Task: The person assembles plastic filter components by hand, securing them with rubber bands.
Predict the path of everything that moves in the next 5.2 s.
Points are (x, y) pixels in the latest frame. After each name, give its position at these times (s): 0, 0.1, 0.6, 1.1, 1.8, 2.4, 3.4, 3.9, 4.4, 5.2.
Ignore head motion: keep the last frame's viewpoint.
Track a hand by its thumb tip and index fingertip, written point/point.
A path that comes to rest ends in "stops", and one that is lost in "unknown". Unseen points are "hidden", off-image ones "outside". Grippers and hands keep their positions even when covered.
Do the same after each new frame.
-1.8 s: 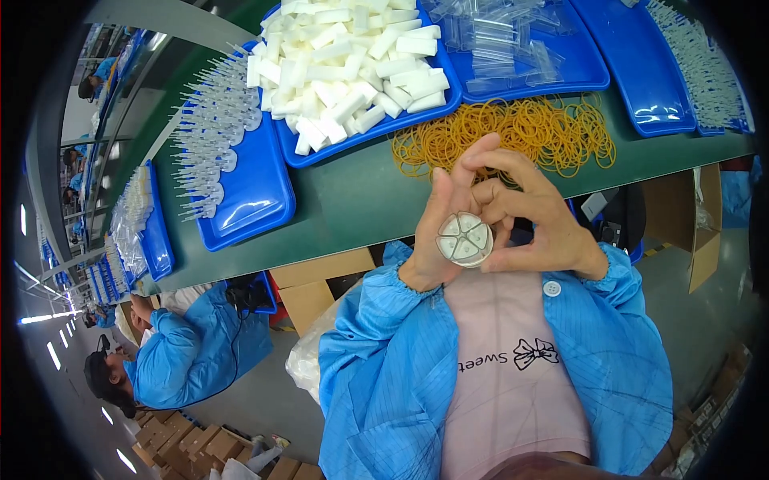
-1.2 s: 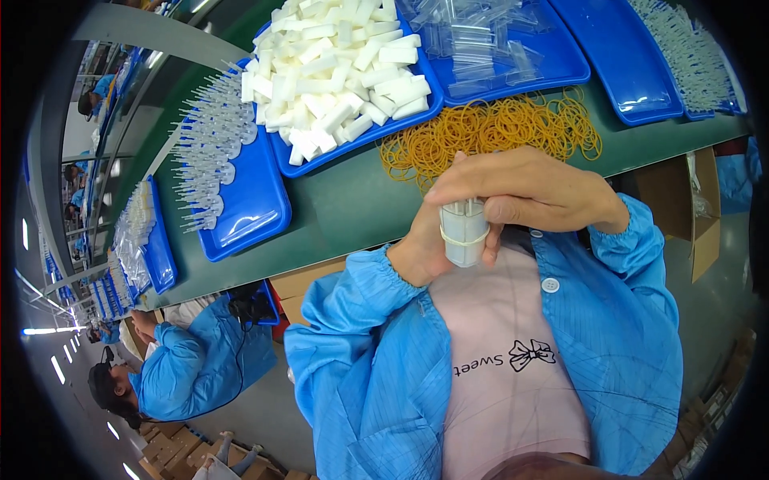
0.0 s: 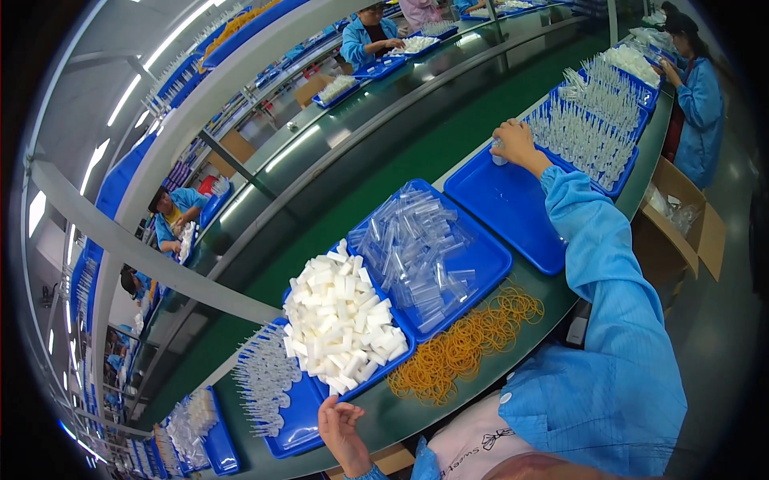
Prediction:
round plastic base with prongs: hidden hidden hidden hidden hidden hidden (303, 406) (339, 412) (371, 417) (404, 408)
white filter piece: hidden hidden hidden hidden hidden hidden hidden hidden (369, 332) (394, 342)
left hand: (327, 408)/(335, 398) (329, 404)/(337, 395) (322, 404)/(331, 396) (289, 398)/(289, 393) (289, 393)/(276, 389) (284, 385)/(276, 383) (307, 411)/(299, 409) (344, 418)/(331, 414) (373, 422)/(363, 414) (405, 412)/(395, 403)
right hand: (494, 152)/(496, 139) (492, 152)/(493, 139) (489, 152)/(491, 137) (463, 152)/(459, 141) (410, 249)/(388, 228) (408, 249)/(396, 243) (367, 293)/(346, 279) (370, 310)/(356, 312) (363, 334)/(345, 320) (390, 337)/(384, 330)

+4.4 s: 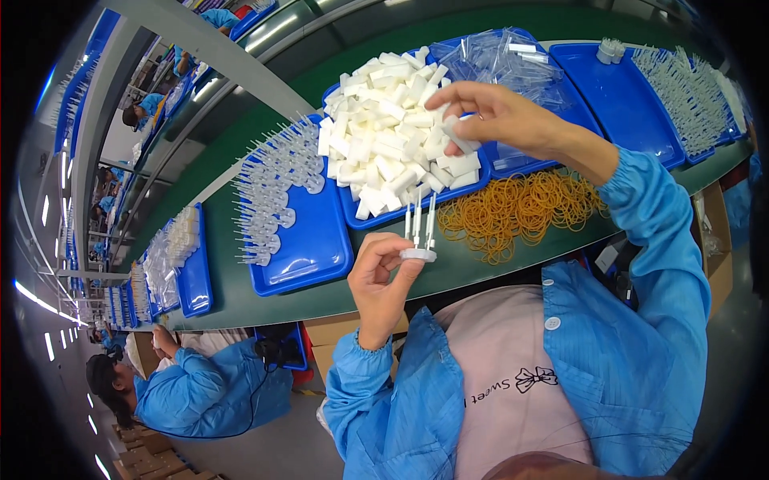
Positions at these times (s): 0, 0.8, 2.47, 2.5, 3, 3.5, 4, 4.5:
round plastic base with prongs: (418, 252) (472, 249) (462, 247) (460, 245) (465, 239) (469, 240) (464, 246) (470, 249)
white filter piece: (460, 134) (489, 158) (469, 221) (466, 219) (472, 214) (477, 217) (480, 223) (487, 231)
white filter piece: hidden hidden hidden hidden (464, 162) (462, 168) (472, 186) (472, 227)
left hand: (420, 260)/(409, 245) (471, 254)/(464, 238) (459, 253)/(451, 233) (456, 252)/(449, 233) (460, 246)/(458, 232) (466, 252)/(471, 234) (460, 259)/(472, 240) (464, 251)/(452, 232)
right hand: (456, 133)/(430, 112) (493, 146)/(476, 141) (460, 143)/(449, 124) (459, 145)/(448, 126) (455, 143)/(450, 151) (453, 149)/(450, 155) (468, 164)/(466, 169) (472, 209)/(470, 211)

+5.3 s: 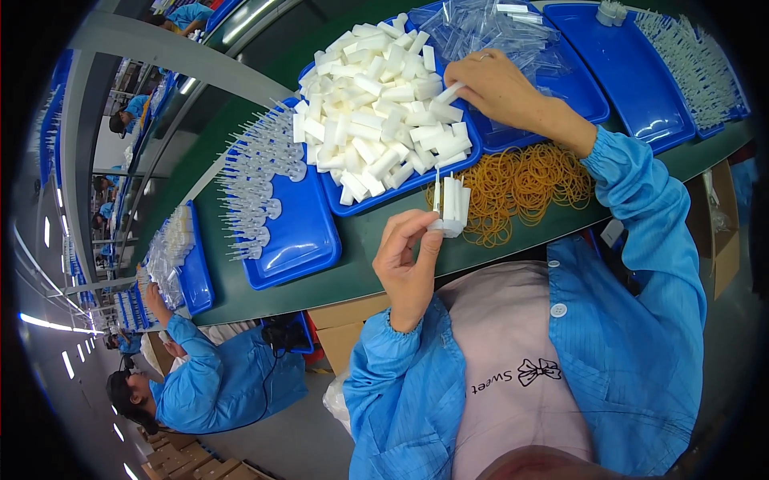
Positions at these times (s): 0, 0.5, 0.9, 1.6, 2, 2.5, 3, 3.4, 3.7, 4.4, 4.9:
round plastic base with prongs: (446, 226) (452, 231) (448, 232) (451, 232) (450, 238) (451, 236) (441, 219) (444, 218) (453, 212) (448, 217) (453, 230)
white filter piece: (452, 200) (459, 204) (456, 206) (461, 206) (460, 217) (473, 220) hidden hidden hidden hidden hidden
white filter piece: (448, 95) (449, 139) (451, 143) (455, 165) (460, 181) (455, 215) (447, 192) (449, 192) (459, 181) (460, 194) (469, 209)
white filter piece: hidden hidden hidden hidden hidden hidden (442, 109) (438, 99) (434, 118) (456, 157) (460, 189)
left hand: (435, 232)/(430, 215) (441, 234)/(441, 222) (439, 235)/(438, 222) (443, 234)/(446, 222) (441, 242)/(447, 229) (448, 237)/(420, 207) (436, 224)/(431, 207) (439, 224)/(433, 207) (447, 213)/(443, 198) (441, 238)/(456, 214) (452, 236)/(441, 210)
right hand: (457, 93)/(452, 85) (447, 117)/(435, 123) (448, 125)/(447, 132) (448, 149)/(450, 154) (454, 165)/(459, 167) (451, 199)/(457, 202) (445, 116)/(434, 99) (441, 113)/(424, 87) (428, 112)/(416, 103) (447, 136)/(450, 142) (457, 174)/(465, 172)

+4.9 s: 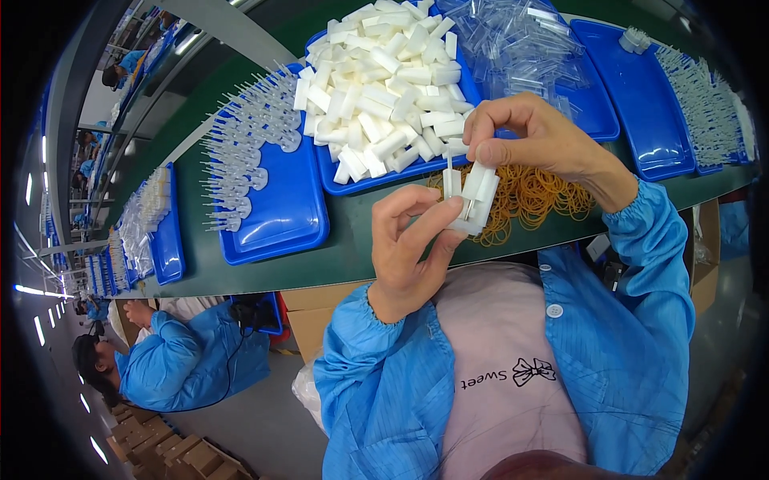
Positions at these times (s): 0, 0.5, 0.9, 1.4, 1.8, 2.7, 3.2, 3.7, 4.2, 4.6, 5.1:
round plastic base with prongs: (464, 224) (458, 218) (443, 207) (450, 218) (458, 220) (456, 223) (462, 240) (467, 250) (458, 240) (454, 233) (449, 224)
white filter piece: (478, 182) (467, 191) (457, 181) (459, 191) (468, 193) (471, 198) (480, 216) (488, 233) hidden hidden hidden
white filter piece: hidden hidden hidden (439, 126) (442, 114) (447, 149) (476, 174) (471, 227) (468, 211) (462, 203) hidden
left hand: (458, 230)/(459, 202) (453, 219)/(440, 191) (434, 210)/(430, 192) (440, 216)/(442, 202) (445, 226)/(453, 209) (439, 240)/(458, 218) (447, 258)/(468, 238) (450, 251)/(443, 236) (449, 243)/(416, 216) (442, 237)/(422, 217) (437, 227)/(428, 218)
right hand: (479, 166)/(484, 166) (465, 168)/(468, 179) (447, 124)/(439, 106) (448, 132)/(442, 119) (443, 122)/(420, 98) (457, 140)/(421, 124) (482, 159)/(473, 151) (480, 218)/(477, 210) (478, 212)/(461, 204) (467, 205)/(448, 175) (492, 139)/(478, 107)

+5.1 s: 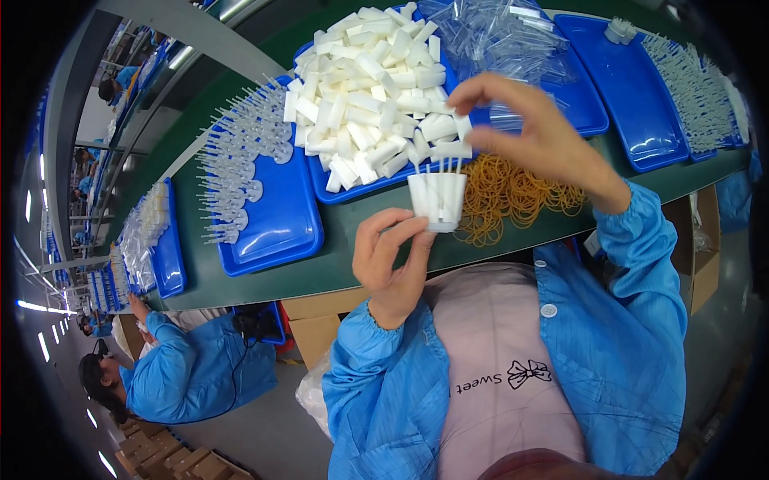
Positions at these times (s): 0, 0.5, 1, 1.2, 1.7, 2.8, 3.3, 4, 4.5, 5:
round plastic base with prongs: (440, 226) (435, 220) (444, 227) (452, 238) (460, 251) (458, 258) (461, 257) (464, 257) (462, 262) (466, 269)
clear plastic sleeve: hidden hidden (471, 102) (475, 131) (462, 150) (504, 159) (477, 141) (475, 165) (472, 177) (488, 155)
left hand: (429, 229)/(419, 220) (424, 226)/(414, 217) (432, 230)/(423, 219) (440, 239)/(431, 229) (446, 253)/(441, 245) (441, 260)/(442, 256) (448, 257)/(442, 252) (455, 257)/(444, 252) (450, 262)/(439, 254) (454, 270)/(443, 260)
right hand: (478, 140)/(463, 109) (489, 106)/(472, 91) (486, 89)/(477, 80) (482, 97)/(468, 100) (470, 111)/(460, 121) (481, 128)/(459, 105) (456, 106)/(433, 84) (453, 131)/(436, 119) (462, 152)/(432, 144) (483, 167)/(442, 142)

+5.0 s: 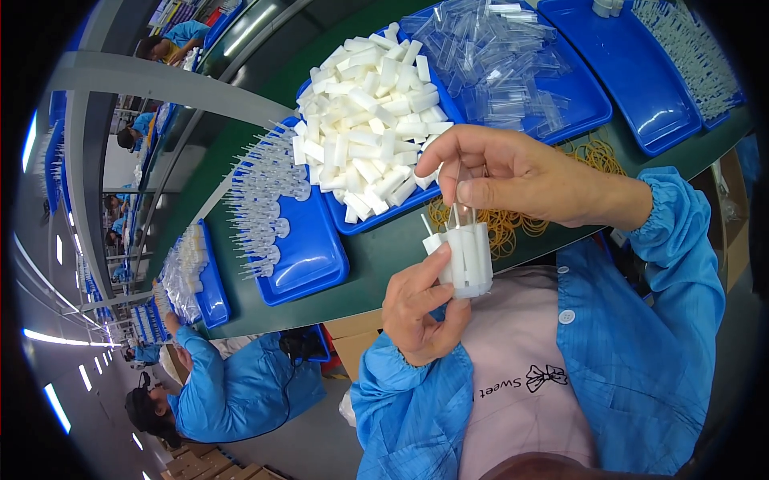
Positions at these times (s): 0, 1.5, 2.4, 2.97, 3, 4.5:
round plastic base with prongs: (471, 288) (478, 288) (481, 276) (487, 287) (484, 285) (436, 244)
clear plastic sleeve: (466, 186) (478, 196) (484, 203) (484, 207) (483, 206) (452, 211)
left hand: (462, 289)/(445, 284) (468, 295)/(453, 288) (465, 287)/(459, 277) (470, 292)/(468, 288) (470, 291)/(467, 287) (450, 242)/(421, 225)
right hand: (460, 200)/(422, 180) (467, 213)/(433, 182) (481, 206)/(447, 193) (476, 217)/(436, 190) (475, 217)/(437, 188) (453, 221)/(429, 170)

